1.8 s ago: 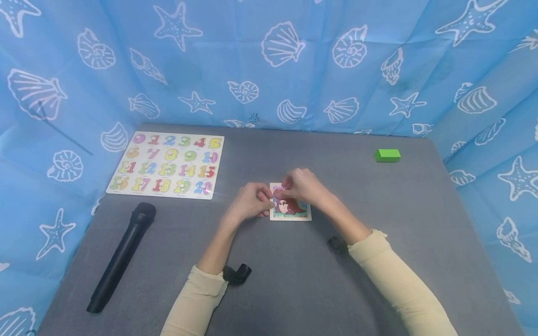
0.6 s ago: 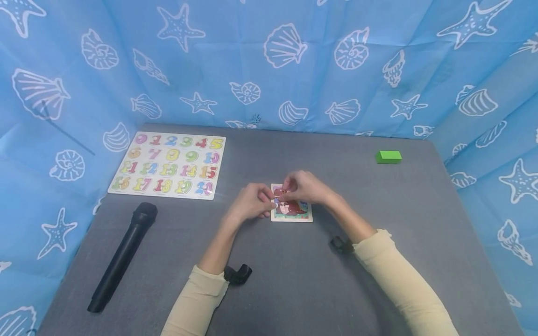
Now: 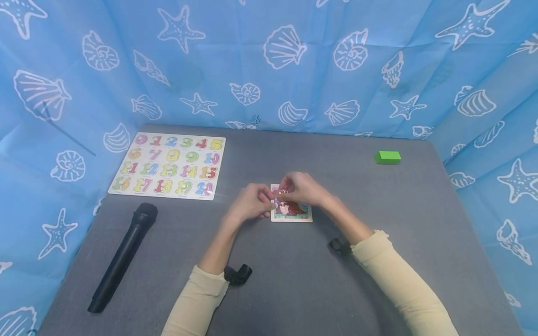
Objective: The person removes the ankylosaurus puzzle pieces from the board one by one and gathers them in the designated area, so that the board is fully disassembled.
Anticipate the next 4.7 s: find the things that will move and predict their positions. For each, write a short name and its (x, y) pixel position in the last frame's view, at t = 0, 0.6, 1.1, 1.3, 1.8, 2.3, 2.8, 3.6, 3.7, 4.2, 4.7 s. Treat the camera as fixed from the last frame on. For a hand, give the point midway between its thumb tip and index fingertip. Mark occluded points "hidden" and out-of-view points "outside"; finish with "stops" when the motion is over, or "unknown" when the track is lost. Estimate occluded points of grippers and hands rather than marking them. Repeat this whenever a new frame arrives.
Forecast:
pink and brown corner puzzle piece: (279, 191) (278, 189) (278, 189) (279, 189) (294, 187) (326, 186) (335, 187) hidden hidden hidden hidden
right hand: (285, 194) (281, 190) (285, 190) (286, 190) (303, 186) (335, 184) (345, 186) (320, 184) (313, 182) (290, 186) (291, 192)

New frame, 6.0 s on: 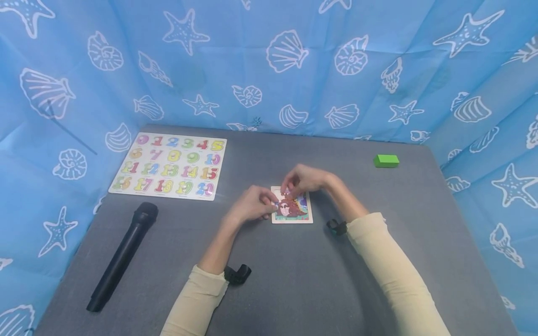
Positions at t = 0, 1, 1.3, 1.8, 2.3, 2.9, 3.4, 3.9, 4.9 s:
pink and brown edge puzzle piece: (290, 193) (290, 192) (290, 192) (299, 189) (326, 185) (352, 186) (349, 188) (348, 188) hidden
right hand: (291, 196) (290, 197) (291, 197) (298, 191) (327, 187) (352, 188) (350, 189) (349, 188) (316, 194)

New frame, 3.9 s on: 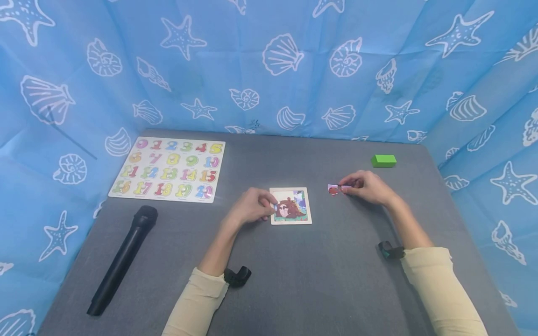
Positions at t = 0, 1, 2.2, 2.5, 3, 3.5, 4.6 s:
white and purple corner puzzle piece: (299, 195) (299, 195) (300, 195) (298, 193) (299, 193) (308, 191) (363, 188)
right hand: (347, 188) (314, 194) (301, 199) (299, 197) (300, 196) (311, 192) (366, 189)

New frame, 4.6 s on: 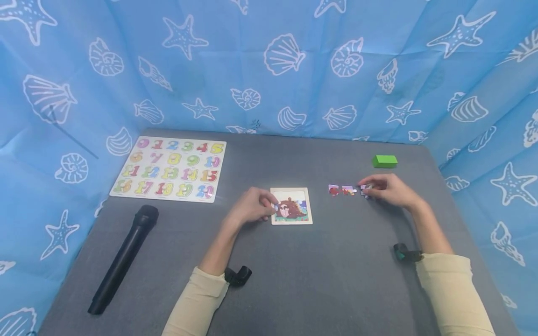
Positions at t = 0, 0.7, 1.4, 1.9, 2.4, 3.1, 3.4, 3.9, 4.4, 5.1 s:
blue and pink edge puzzle piece: (280, 206) (280, 206) (280, 206) (280, 206) (280, 206) (279, 203) (281, 201) (297, 200) (321, 204) (338, 203)
left hand: (282, 209) (282, 209) (283, 213) (284, 223) (286, 229) stops
right hand: (367, 189) (364, 188) (314, 195) (281, 202) (282, 205) (284, 203) (285, 200) (302, 200) (325, 202) (343, 200)

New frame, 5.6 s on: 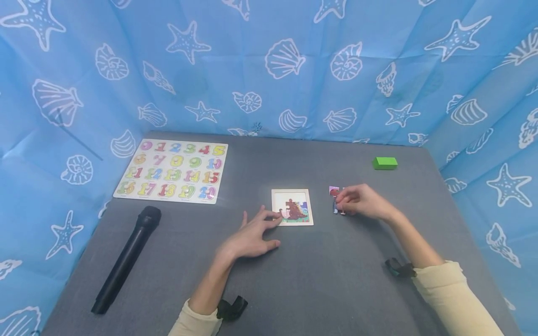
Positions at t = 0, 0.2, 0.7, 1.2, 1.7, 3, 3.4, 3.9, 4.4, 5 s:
right hand: (344, 207) (343, 207) (342, 206) (340, 205) (336, 204) (296, 206) (296, 206) (295, 206) (296, 206) (299, 204)

